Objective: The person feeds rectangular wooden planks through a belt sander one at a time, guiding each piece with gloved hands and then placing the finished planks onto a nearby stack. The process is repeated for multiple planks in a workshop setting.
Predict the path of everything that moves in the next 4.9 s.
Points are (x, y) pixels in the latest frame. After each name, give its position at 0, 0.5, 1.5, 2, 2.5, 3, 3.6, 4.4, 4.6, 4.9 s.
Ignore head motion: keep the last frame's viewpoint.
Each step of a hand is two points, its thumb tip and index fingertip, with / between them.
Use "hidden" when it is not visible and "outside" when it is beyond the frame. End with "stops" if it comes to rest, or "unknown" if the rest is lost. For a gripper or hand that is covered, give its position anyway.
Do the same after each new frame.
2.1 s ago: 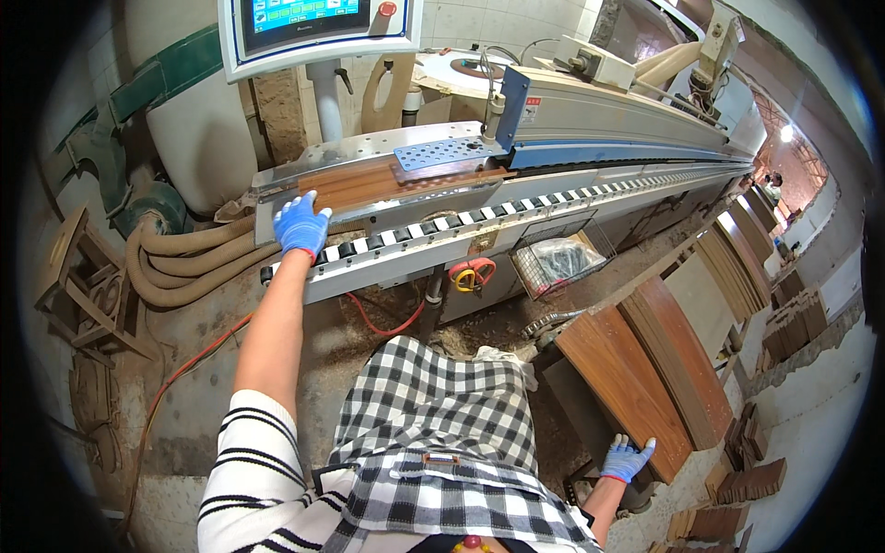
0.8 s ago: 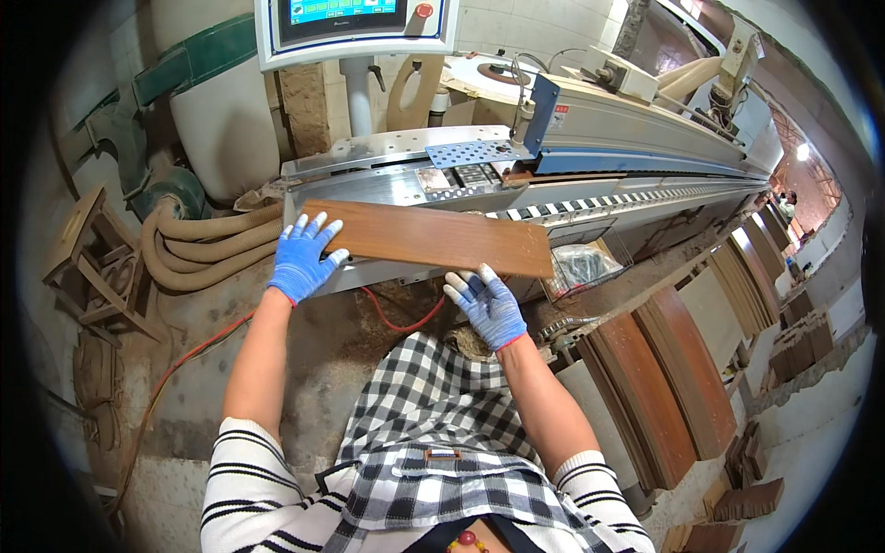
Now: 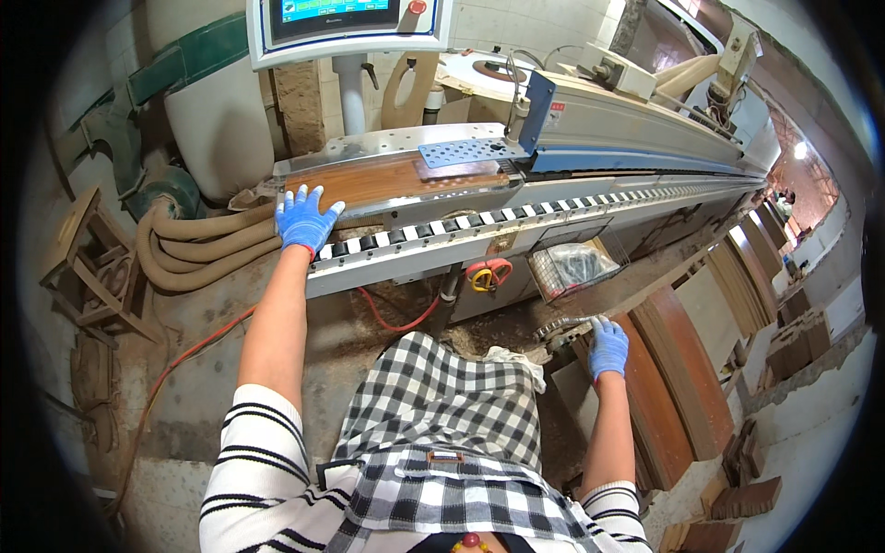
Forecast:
brown wooden plank: (394, 180) (392, 181) (394, 181) (396, 182) (400, 182) (438, 178) (491, 171) (491, 171) hidden hidden
brown wooden plank: (651, 397) (651, 397) (651, 397) (651, 397) (651, 397) (651, 397) (609, 348) (402, 212) (399, 194) (388, 178)
left hand: (340, 207)/(316, 188) (332, 210)/(311, 191) (324, 211)/(304, 194) (312, 214)/(293, 195) (304, 213)/(291, 197) (363, 201)/(345, 181) (368, 221)/(351, 193) (330, 237)/(313, 208) (332, 219)/(310, 196) (338, 207)/(313, 188)
right hand: (595, 339)/(595, 320) (567, 380)/(573, 363) (633, 418)/(612, 411) (637, 422)/(614, 415) (646, 433)/(624, 427) (658, 449)/(639, 441) (643, 415)/(635, 407) (507, 285)/(498, 269) (555, 315)/(560, 298) (590, 337)/(592, 318)

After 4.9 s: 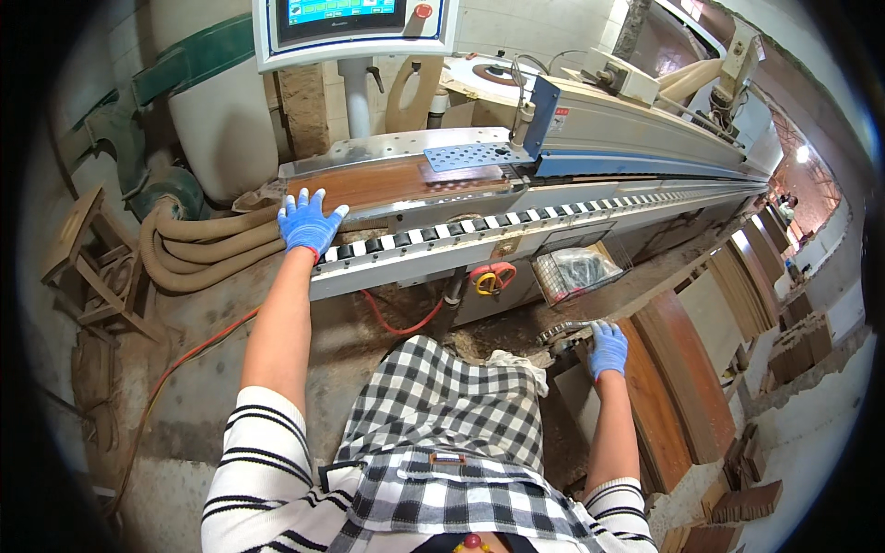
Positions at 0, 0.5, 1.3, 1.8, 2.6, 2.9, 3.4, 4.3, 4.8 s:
brown wooden plank: (394, 181) (394, 183) (396, 183) (396, 184) (405, 182) (435, 180) (482, 176) (482, 176) hidden
brown wooden plank: (653, 401) (653, 401) (653, 401) (653, 401) (653, 401) (653, 401) (628, 368) (405, 213) (394, 184)
left hand: (344, 210)/(319, 190) (339, 212)/(315, 193) (334, 213)/(313, 195) (330, 214)/(311, 196) (322, 213)/(305, 198) (362, 204)/(344, 188) (379, 211)/(363, 187) (335, 238)/(320, 209) (346, 210)/(324, 189)
right hand: (593, 341)/(595, 322) (571, 384)/(573, 366) (624, 412)/(602, 411) (631, 426)/(614, 418) (656, 452)/(639, 444) (657, 456)/(641, 450) (650, 439)/(640, 435) (512, 305)/(501, 292) (592, 347)/(594, 325)

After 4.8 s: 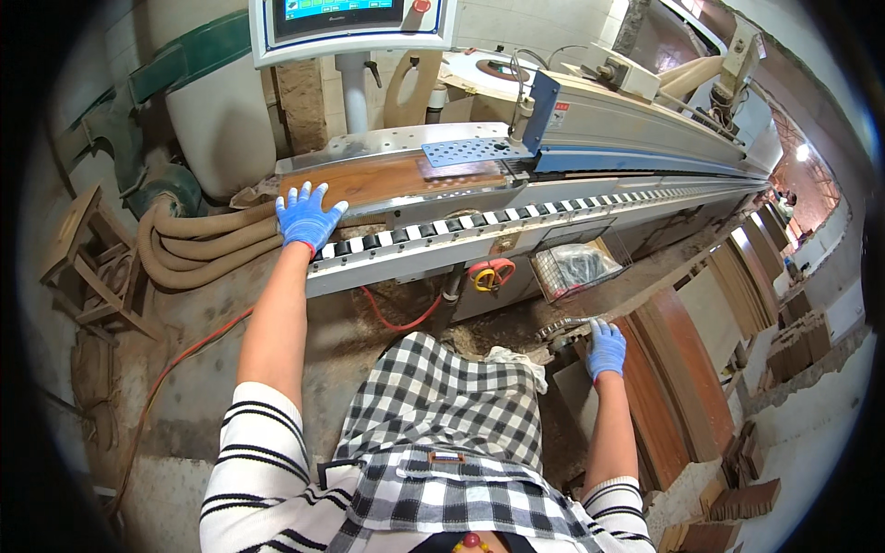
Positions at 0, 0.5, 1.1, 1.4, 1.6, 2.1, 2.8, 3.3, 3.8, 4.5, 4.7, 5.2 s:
brown wooden plank: (391, 180) (390, 179) (391, 179) (391, 179) (390, 180) (392, 182) (416, 175) (462, 172) (505, 177) hidden hidden hidden
brown wooden plank: (655, 401) (655, 401) (655, 401) (655, 401) (655, 401) (655, 401) (655, 401) (632, 397) (502, 282) (406, 195) (392, 179) (394, 179)
left hand: (343, 206)/(321, 184) (340, 207)/(318, 187) (335, 209)/(317, 190) (326, 209)/(308, 192) (321, 212)/(302, 194) (320, 210)/(292, 190) (349, 204)/(317, 181) (381, 199)/(361, 174) (395, 274)/(389, 226) (332, 222)/(316, 197) (336, 210)/(315, 189) unknown
right hand: (591, 343)/(593, 322) (565, 382)/(569, 362) (631, 418)/(614, 415) (629, 418)/(608, 413) (630, 420)/(608, 415) (636, 429)/(614, 424) (653, 452)/(638, 442) (650, 452)/(639, 446) (571, 325)/(561, 315) (537, 308)/(537, 294) (576, 337)/(584, 316) (576, 364)/(578, 345)

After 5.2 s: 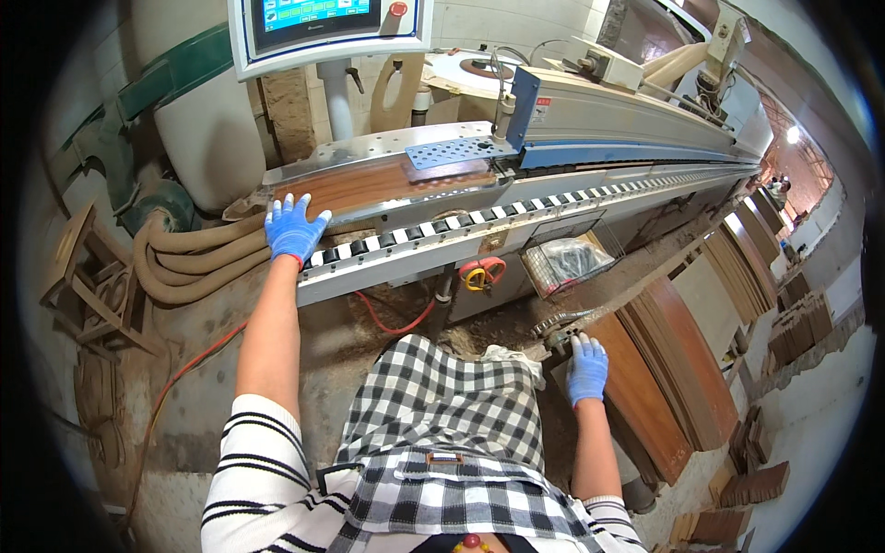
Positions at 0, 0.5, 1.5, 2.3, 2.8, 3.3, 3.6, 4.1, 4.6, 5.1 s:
brown wooden plank: (382, 184) (383, 183) (382, 185) (392, 183) (396, 183) (440, 174) (467, 171) (467, 171) hidden hidden
brown wooden plank: (640, 390) (640, 390) (640, 390) (640, 390) (640, 390) (640, 390) (609, 365) (448, 261) (388, 200) (381, 183)
right hand: (574, 360)/(575, 340) (635, 412)/(613, 408) (629, 415)/(606, 411) (652, 442)/(635, 434) (654, 449)/(635, 442) (655, 451)/(641, 446) (648, 431)/(638, 424) (522, 283)/(511, 279) (531, 309)/(529, 295) (586, 341)/(592, 321)

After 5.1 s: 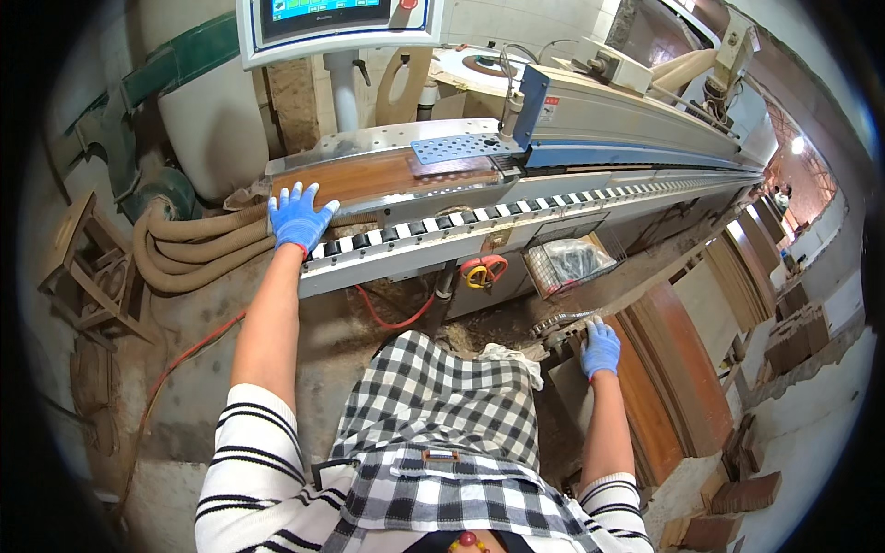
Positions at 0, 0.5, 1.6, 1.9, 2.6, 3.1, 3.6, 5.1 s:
brown wooden plank: (383, 177) (382, 178) (383, 178) (382, 181) (422, 174) (452, 171) (496, 172) hidden
brown wooden plank: (644, 397) (644, 397) (644, 397) (644, 397) (644, 397) (625, 402) (591, 337) (383, 178)
left hand: (335, 205)/(312, 185) (329, 207)/(310, 188) (309, 211)/(285, 193) (306, 212)/(281, 194) unknown
right hand: (584, 342)/(590, 322) (561, 372)/(569, 353) (628, 426)/(606, 419) (631, 428)/(609, 422) (646, 449)/(627, 441) (638, 453)/(623, 447) (627, 402)/(619, 390) (581, 345)/(584, 330)

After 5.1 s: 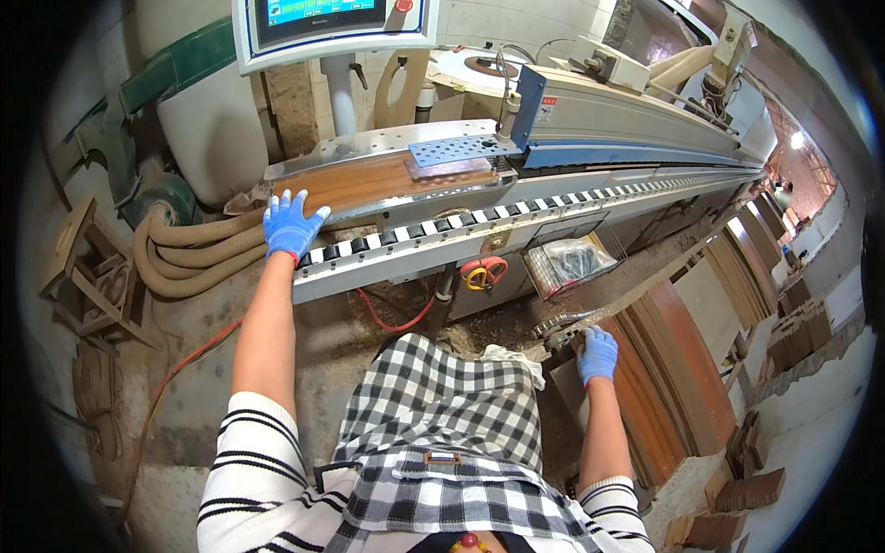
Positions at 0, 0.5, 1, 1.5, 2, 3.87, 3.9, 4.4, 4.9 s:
brown wooden plank: (382, 181) (384, 179) (383, 181) (382, 183) (392, 182) (571, 169) (571, 169) hidden hidden
brown wooden plank: (642, 398) (642, 398) (642, 398) (642, 398) (642, 398) (374, 200) (373, 192) (376, 181) (378, 180)
right hand: (583, 346)/(585, 330) (571, 391)/(571, 385) (621, 417)/(602, 413) (624, 423)/(605, 419) (639, 441)/(620, 437) (528, 309)/(522, 295) (538, 317)/(535, 304) (582, 345)/(580, 329) (567, 387)/(564, 383)

